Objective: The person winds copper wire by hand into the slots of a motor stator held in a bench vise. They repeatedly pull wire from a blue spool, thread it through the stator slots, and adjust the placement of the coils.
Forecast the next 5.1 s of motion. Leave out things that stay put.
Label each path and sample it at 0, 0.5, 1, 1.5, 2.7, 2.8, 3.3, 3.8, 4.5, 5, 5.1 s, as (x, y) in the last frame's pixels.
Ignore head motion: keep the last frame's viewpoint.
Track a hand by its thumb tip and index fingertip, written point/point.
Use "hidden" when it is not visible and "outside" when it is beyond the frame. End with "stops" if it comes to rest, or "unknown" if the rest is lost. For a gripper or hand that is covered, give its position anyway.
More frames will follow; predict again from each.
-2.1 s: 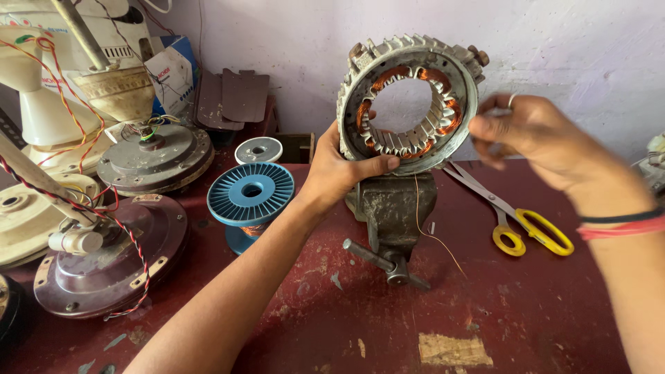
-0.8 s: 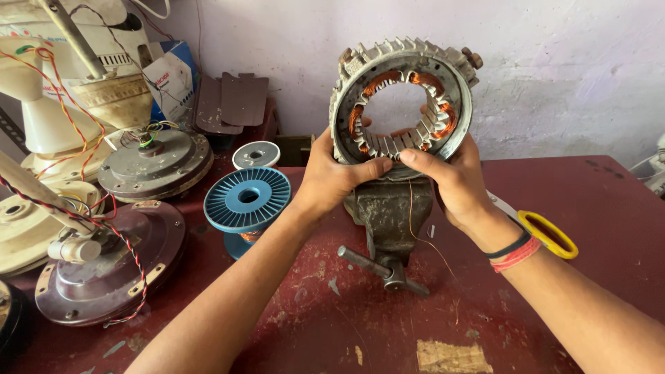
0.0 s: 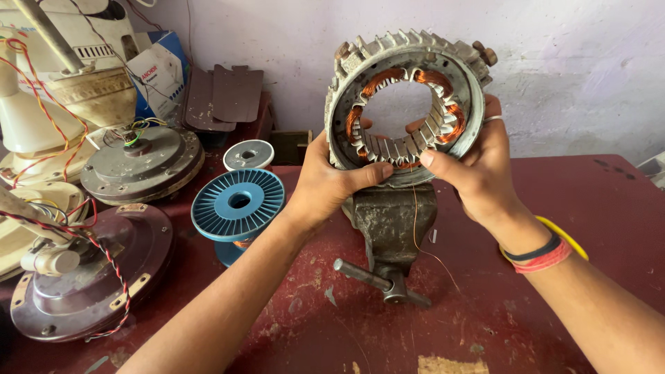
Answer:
thin copper wire strand: (416, 242) (417, 243) (419, 246) (418, 248) (312, 354) (312, 345) (317, 330) (321, 321) (321, 342) outside outside
left hand: (389, 171)/(370, 125) (386, 167)/(366, 117) (386, 169)/(366, 121) (386, 169)/(366, 120) (381, 167)/(367, 125) (376, 163)/(368, 124) (384, 166)/(365, 121) (385, 167)/(365, 122) (389, 171)/(368, 128) (349, 161)/(310, 85) (311, 190)/(285, 87)
right hand: (426, 155)/(454, 98) (414, 164)/(419, 118) (407, 168)/(415, 125) (443, 201)/(430, 180) (406, 345)/(403, 336) (418, 238)/(381, 216) (450, 142)/(467, 96) (412, 160)/(421, 128) (406, 168)/(415, 133) (604, 62)/(546, 53) outside/(638, 39)

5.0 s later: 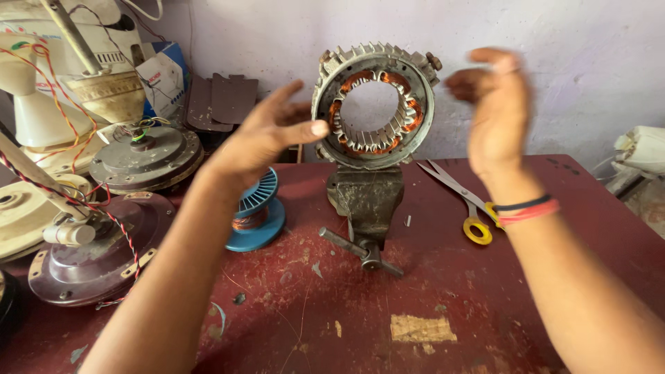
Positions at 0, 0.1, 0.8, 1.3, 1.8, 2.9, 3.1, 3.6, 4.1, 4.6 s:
blue spool of copper wire: (256, 208) (256, 208) (251, 212) (236, 170) (262, 114) (245, 120) (205, 69) (208, 123) (231, 198) (236, 212)
thin copper wire strand: (306, 301) (306, 301) (301, 309) (332, 305) (350, 301) (427, 180) (384, 223) (393, 222) (371, 220) (371, 220)
left hand: (329, 139)/(300, 86) (300, 162)/(280, 87) (256, 228)/(249, 185) (235, 140)/(221, 112) (208, 73)/(227, 60) (206, 32)/(231, 15) outside (194, 93)/(175, 69) (240, 175)/(224, 144) (243, 193)/(246, 164)
right hand: (506, 67)/(475, 61) (560, 47)/(532, 51) (580, 42)/(574, 67) (471, 87)/(464, 107) (315, 216)/(309, 149) (459, 89)/(438, 122) (553, 155)/(491, 188) outside/(496, 365) outside (496, 342)/(432, 294)

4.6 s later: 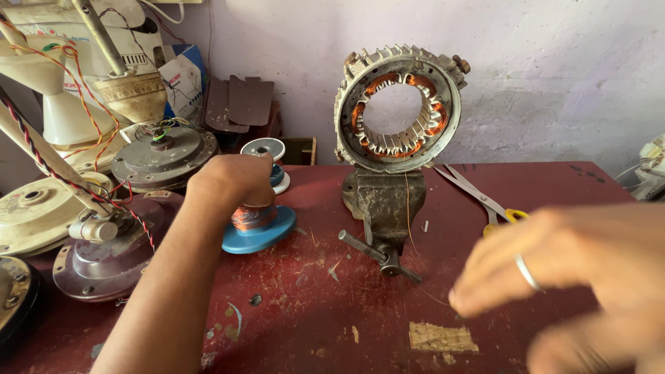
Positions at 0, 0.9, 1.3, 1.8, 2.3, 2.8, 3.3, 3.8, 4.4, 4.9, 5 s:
thin copper wire strand: (409, 234) (407, 221) (404, 216) (407, 217) (403, 212) (397, 220) (397, 221) (409, 225) (401, 231) (394, 248) (395, 251)
left hand: (262, 194)/(265, 165) (329, 163)/(298, 85) (385, 156)/(345, 91) (388, 161)/(364, 107) (387, 160)/(367, 115) (387, 151)/(372, 122) (387, 154)/(371, 117) (387, 156)/(370, 116) (388, 153)/(366, 111) (366, 190)/(393, 157) (369, 188)/(397, 160)
right hand: (541, 361)/(465, 305) (394, 221)/(431, 222) (400, 220)/(424, 225) (401, 220)/(428, 224) (404, 263)/(417, 258) (476, 90)/(490, 57) (404, 144)/(414, 103) (396, 161)/(402, 126) (413, 205)/(451, 214) (392, 254)/(406, 251) (396, 253)/(406, 254)

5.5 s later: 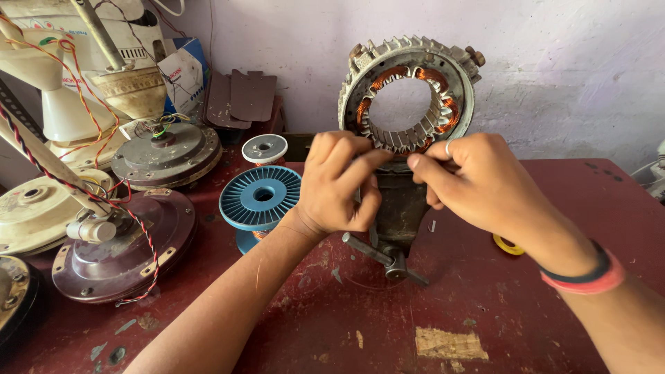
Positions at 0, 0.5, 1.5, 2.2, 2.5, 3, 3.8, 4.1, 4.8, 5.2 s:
thin copper wire strand: (414, 166) (412, 152) (425, 145) (421, 245) (415, 249) (392, 245) (398, 253) (394, 259) (411, 280) (407, 275)
left hand: (373, 185)/(389, 151) (387, 167)/(393, 152) (383, 166)/(388, 140) (392, 158)/(383, 139) (379, 160)/(376, 134) (346, 138)/(352, 86) (386, 158)/(374, 106) stops
right hand: (410, 164)/(415, 182) (413, 144)/(420, 166) (433, 133)/(430, 123) (427, 167)/(424, 136) (425, 163)/(423, 152) (430, 152)/(429, 143) (418, 154)/(418, 145) (422, 175)/(416, 159) (428, 188)/(430, 184) (426, 183)/(425, 178)

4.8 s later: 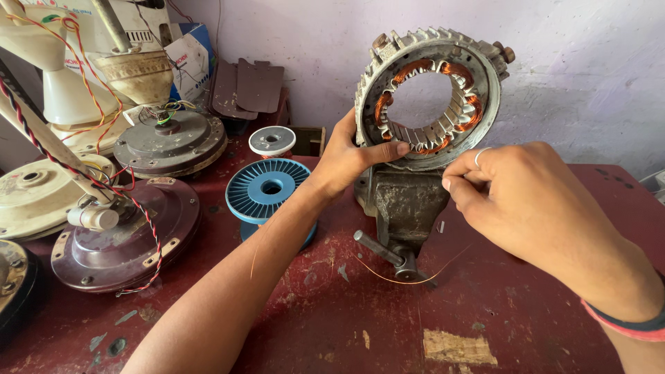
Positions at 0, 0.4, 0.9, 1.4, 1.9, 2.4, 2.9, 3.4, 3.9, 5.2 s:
thin copper wire strand: (426, 279) (422, 274) (421, 257) (421, 254) (425, 266) (424, 263) (434, 204) (436, 208) (437, 208) (425, 157)
right hand: (450, 186)/(451, 181) (447, 180)/(446, 176) (438, 176)/(444, 173) (441, 180)/(444, 182) (449, 203)/(459, 213) (449, 208)/(467, 218) (476, 106)/(508, 89) (431, 139)/(442, 105) (435, 151)/(443, 113) (430, 157)/(439, 158)

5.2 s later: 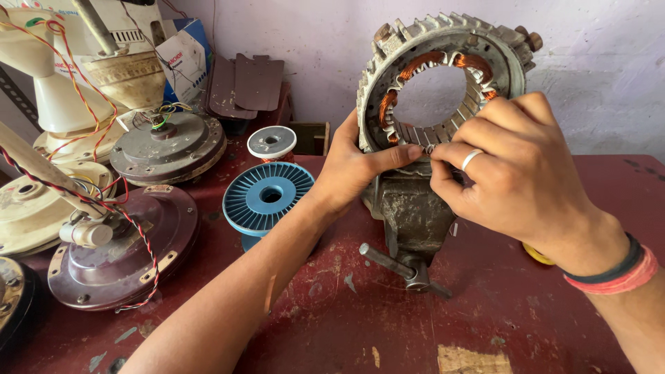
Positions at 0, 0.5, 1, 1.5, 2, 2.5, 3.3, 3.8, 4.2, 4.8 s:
thin copper wire strand: (432, 164) (440, 203) (446, 204) (455, 227) (465, 234) (471, 234) (445, 217) (452, 219) (449, 221) (459, 228)
left hand: (416, 151)/(400, 113) (418, 158)/(400, 110) (419, 157)/(398, 109) (420, 158)/(401, 111) (419, 157)/(399, 111) (416, 157)/(400, 112) (416, 156)/(398, 104) (420, 159)/(402, 106) (419, 157)/(402, 111) (427, 161)/(405, 112)
right hand: (438, 164)/(448, 165) (443, 188)/(469, 181) (450, 220)/(473, 226) (462, 250)/(474, 257) (472, 261)/(514, 273) (478, 265)/(523, 277) (467, 134)/(475, 73) (439, 154)/(449, 109) (433, 156)/(441, 117) (445, 160)/(444, 124)

